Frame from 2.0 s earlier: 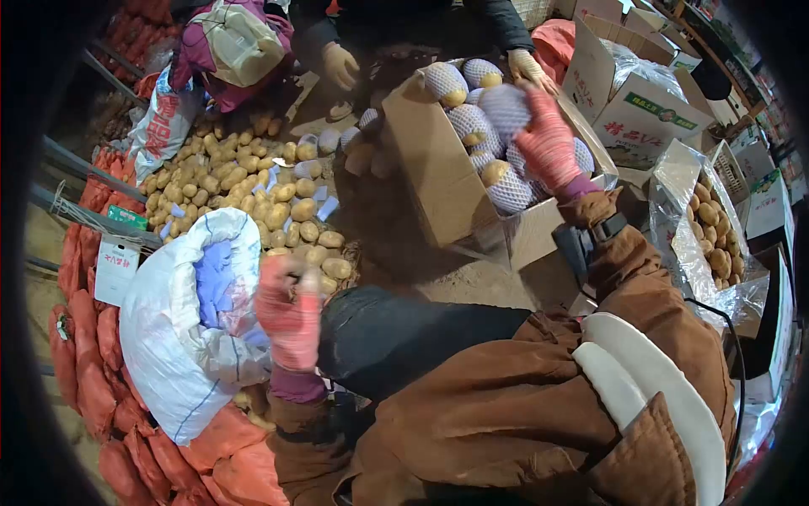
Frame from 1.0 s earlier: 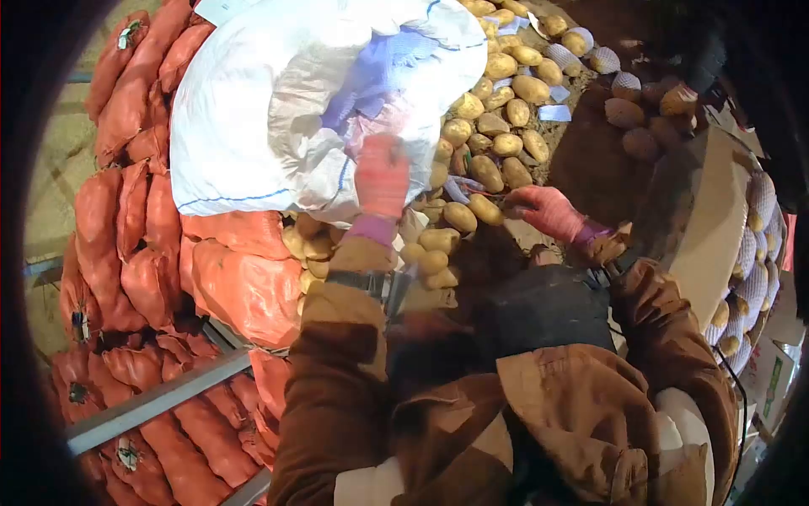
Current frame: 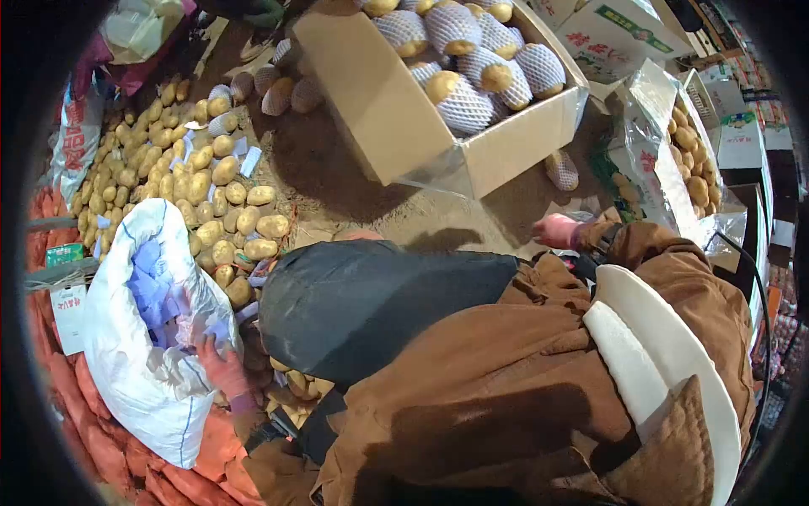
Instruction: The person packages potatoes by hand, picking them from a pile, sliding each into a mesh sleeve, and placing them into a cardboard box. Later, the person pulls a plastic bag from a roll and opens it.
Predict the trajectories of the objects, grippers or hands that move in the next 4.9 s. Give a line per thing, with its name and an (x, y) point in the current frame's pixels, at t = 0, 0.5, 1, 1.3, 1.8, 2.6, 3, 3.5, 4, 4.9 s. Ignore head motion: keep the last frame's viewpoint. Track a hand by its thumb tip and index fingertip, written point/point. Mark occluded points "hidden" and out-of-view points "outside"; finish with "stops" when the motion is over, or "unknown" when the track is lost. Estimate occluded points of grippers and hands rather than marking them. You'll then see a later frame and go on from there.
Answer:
potato in purple mesh sleeve: (561, 170) (564, 166) (545, 195) (531, 215) (524, 57) hidden hidden hidden hidden hidden
purple foam mesh sleeve: hidden hidden hidden hidden hidden (169, 312) (216, 264) (263, 257) (288, 286) (274, 291)
left hand: (222, 346)/(209, 335) (231, 405)/(221, 402) (243, 405)/(235, 399) (227, 367)/(219, 360) (259, 352)/(252, 345) (186, 302)/(177, 299) (222, 264)/(220, 259) (267, 258)/(269, 251) (291, 285)/(296, 277) (282, 416)/(275, 415)
right hand: (533, 238)/(533, 234) (566, 183)/(577, 160) (547, 172)/(561, 158) (534, 210)/(524, 192) (534, 67)/(544, 44) (238, 259)/(227, 254) (219, 254)/(205, 248) (252, 255)/(242, 252) (277, 288)/(272, 284) (269, 292)/(259, 283)

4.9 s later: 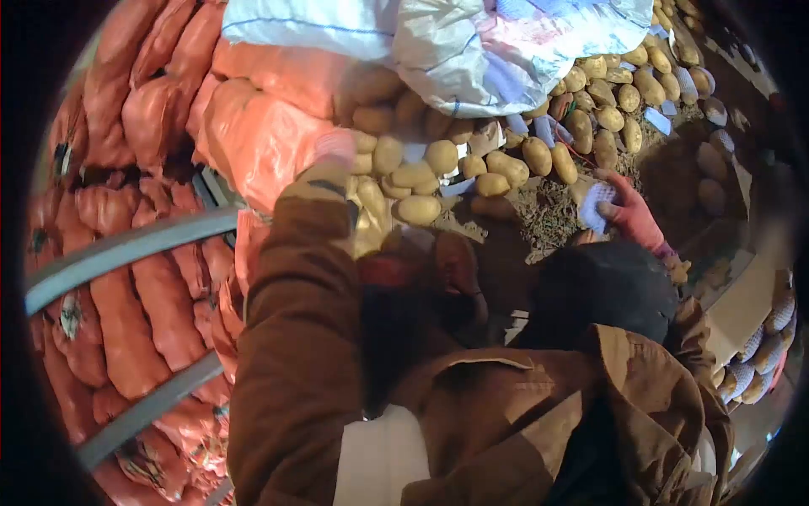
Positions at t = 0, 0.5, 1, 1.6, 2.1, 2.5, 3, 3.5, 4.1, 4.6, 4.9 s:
purple foam mesh sleeve: (595, 206) (610, 203) (678, 275) (741, 386) (733, 392) hidden hidden hidden hidden hidden hidden
large yellow potato: hidden hidden (756, 212) (709, 415) (735, 390) hidden hidden hidden hidden hidden hidden
purple foam mesh sleeve: hidden hidden hidden hidden hidden hidden hidden (543, 29) (590, 81) (496, 158) (468, 164)
left hand: (354, 156)/(350, 145) (373, 178)/(351, 152) (673, 86)/(673, 107) (742, 395)/(750, 391) (722, 423)/(744, 430) (601, 137)/(602, 109) (470, 85)/(479, 73) (506, 66)/(492, 42) (566, 73)/(572, 50) (472, 153)/(495, 138) (401, 153)/(395, 143)
right hand: (602, 206)/(597, 177) (624, 202)/(619, 175) (745, 320)/(791, 223) (699, 463)/(729, 416) (709, 415)/(730, 406) (723, 353)/(741, 337) (545, 28)/(530, 14) (559, 41)/(558, 32) (636, 93)/(630, 49) (510, 142)/(496, 116) (466, 137)/(454, 119)

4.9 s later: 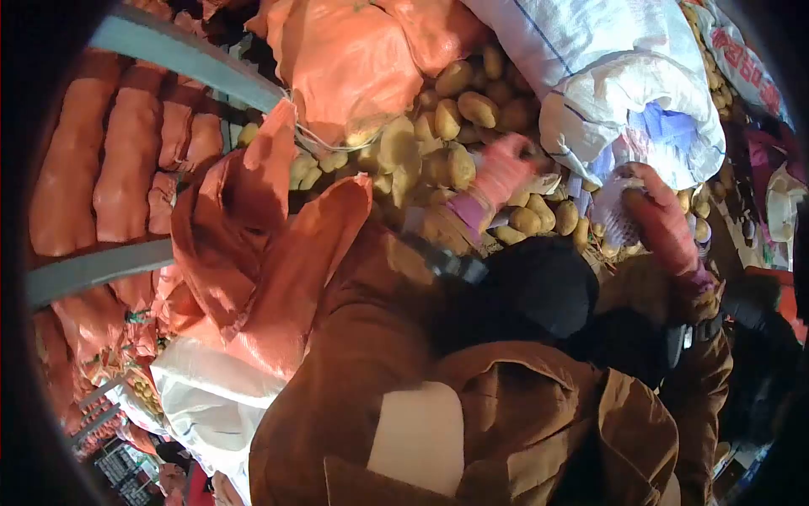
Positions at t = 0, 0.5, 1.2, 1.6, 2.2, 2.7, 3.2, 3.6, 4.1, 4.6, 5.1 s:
purple foam mesh sleeve: (616, 211) (681, 205) (673, 494) (678, 470) outside (580, 492) (626, 499) (629, 487) (625, 492) stops
large yellow potato: hidden (444, 130) outside (654, 490) outside (583, 495) (629, 502) (631, 490) (628, 499) stops
cardboard box of sleeved potatoes: (644, 417) (644, 417) (644, 417) (644, 417) (644, 417) (637, 428) (642, 453) (645, 458) (645, 463) (650, 463) (651, 473)
clear plastic box liner: (609, 452) (609, 452) (609, 452) (609, 452) (609, 452) (609, 452) (614, 453) (616, 455) (596, 466) (596, 469) (590, 478)
left hand: (527, 159)/(520, 146) (450, 147)/(439, 113) (657, 483)/(684, 465) (673, 453)/(685, 448) (672, 465)/(678, 455) (654, 407)/(650, 381) (647, 462)/(669, 446) (639, 469)/(667, 453) (638, 465)/(667, 452) (631, 470)/(663, 459) (632, 472)/(662, 457)
right hand: (632, 198)/(623, 179) (685, 230)/(699, 184) outside/(695, 486) (648, 494)/(666, 477) outside (576, 498)/(581, 482) (612, 489)/(620, 503) (609, 481)/(623, 492) outside outside outside

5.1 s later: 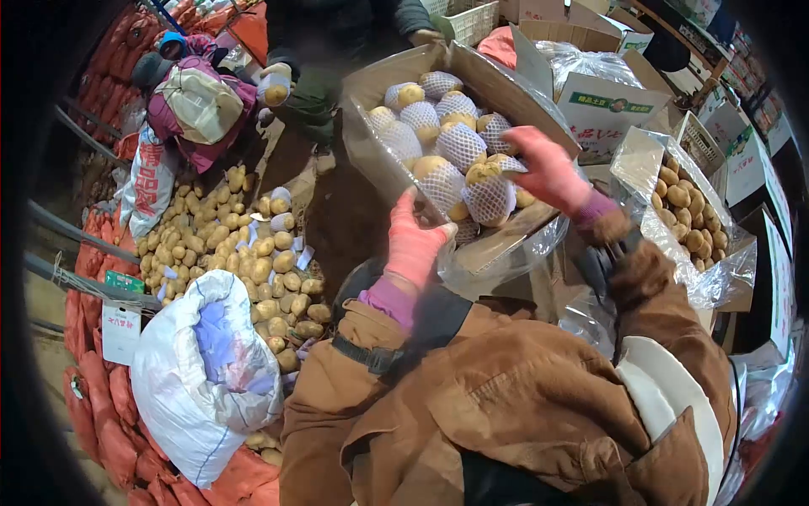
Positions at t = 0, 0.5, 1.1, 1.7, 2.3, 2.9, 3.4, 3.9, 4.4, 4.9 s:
purple foam mesh sleeve: (489, 196) (503, 181) (488, 203) (487, 194) (487, 194) (487, 194) (487, 194) hidden hidden hidden
clear plastic box liner: (499, 259) (489, 266) (486, 272) (509, 227) (468, 170) (435, 149) (434, 131) (406, 131) (425, 125) hidden
left hand: (450, 226)/(415, 188) (449, 229)/(414, 189) (446, 227)/(416, 190) (448, 226)/(408, 209) (429, 190)/(426, 179) (405, 131)/(393, 119) (440, 179)/(426, 147) (497, 160)/(509, 143) (306, 370)/(297, 362) (286, 451)/(276, 450)
right hand: (513, 172)/(507, 142) (510, 172)/(520, 168) (513, 183)/(530, 185) (556, 190)/(552, 187) (453, 125)/(443, 121) (444, 123)/(437, 112) (398, 143)/(384, 144) (446, 142)/(442, 125) (457, 56)/(452, 57) (136, 227)/(129, 211)

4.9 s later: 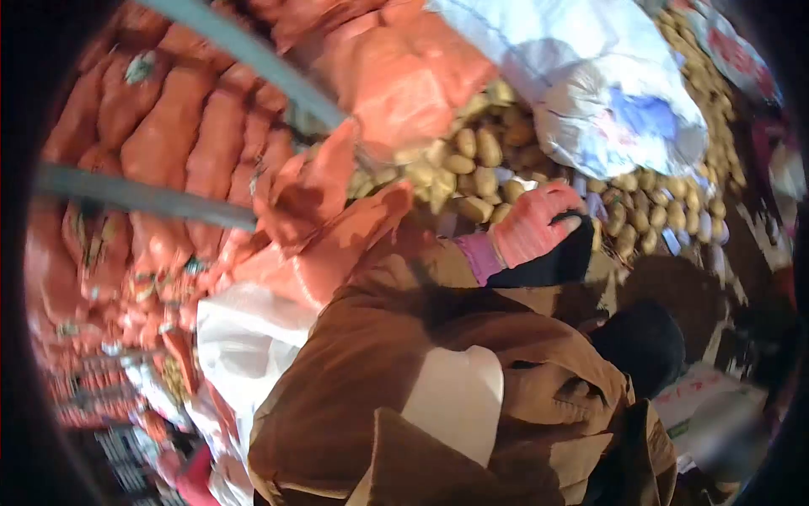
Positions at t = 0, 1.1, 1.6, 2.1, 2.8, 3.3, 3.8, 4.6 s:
clear plastic bag: hidden (304, 466) (197, 487) (453, 185) (655, 198) (700, 240) (689, 314) (684, 352)
left hand: (572, 221)/(580, 210) (250, 431)/(241, 424) (124, 396)/(106, 391) (627, 327)/(660, 315) (615, 147)/(620, 129) (675, 154)/(676, 154) (730, 279)/(731, 274) (710, 342)/(717, 336)

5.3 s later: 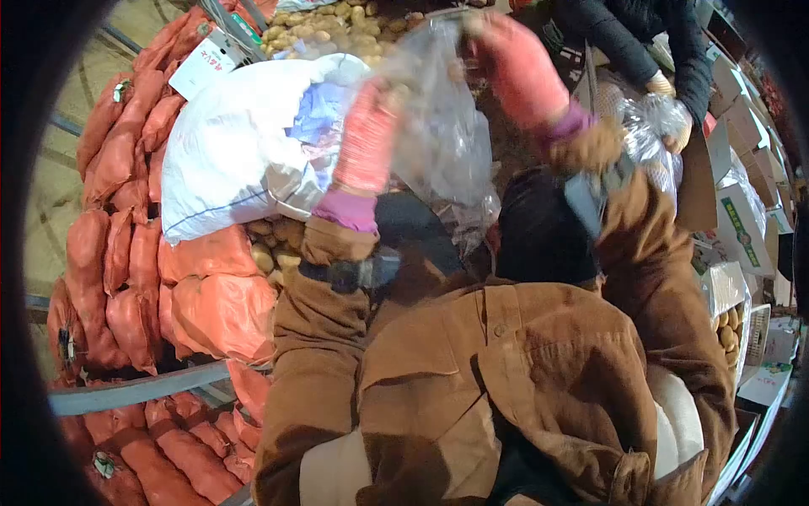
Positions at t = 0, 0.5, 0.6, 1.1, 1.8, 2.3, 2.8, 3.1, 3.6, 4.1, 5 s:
clear plastic bag: (440, 126) (482, 97) (497, 95) (593, 90) (375, 167) (420, 127) (456, 188) (431, 195) (431, 201) (437, 202) (443, 201)
left hand: (402, 95)/(404, 79) (396, 170)/(378, 139) (408, 179)/(404, 162) (480, 188)/(485, 177) (303, 132)/(298, 125) (365, 165)/(441, 189) (390, 177)/(407, 169) (357, 172)/(359, 166) (388, 185)/(386, 179) (411, 192)/(413, 186) (417, 192)/(422, 181)

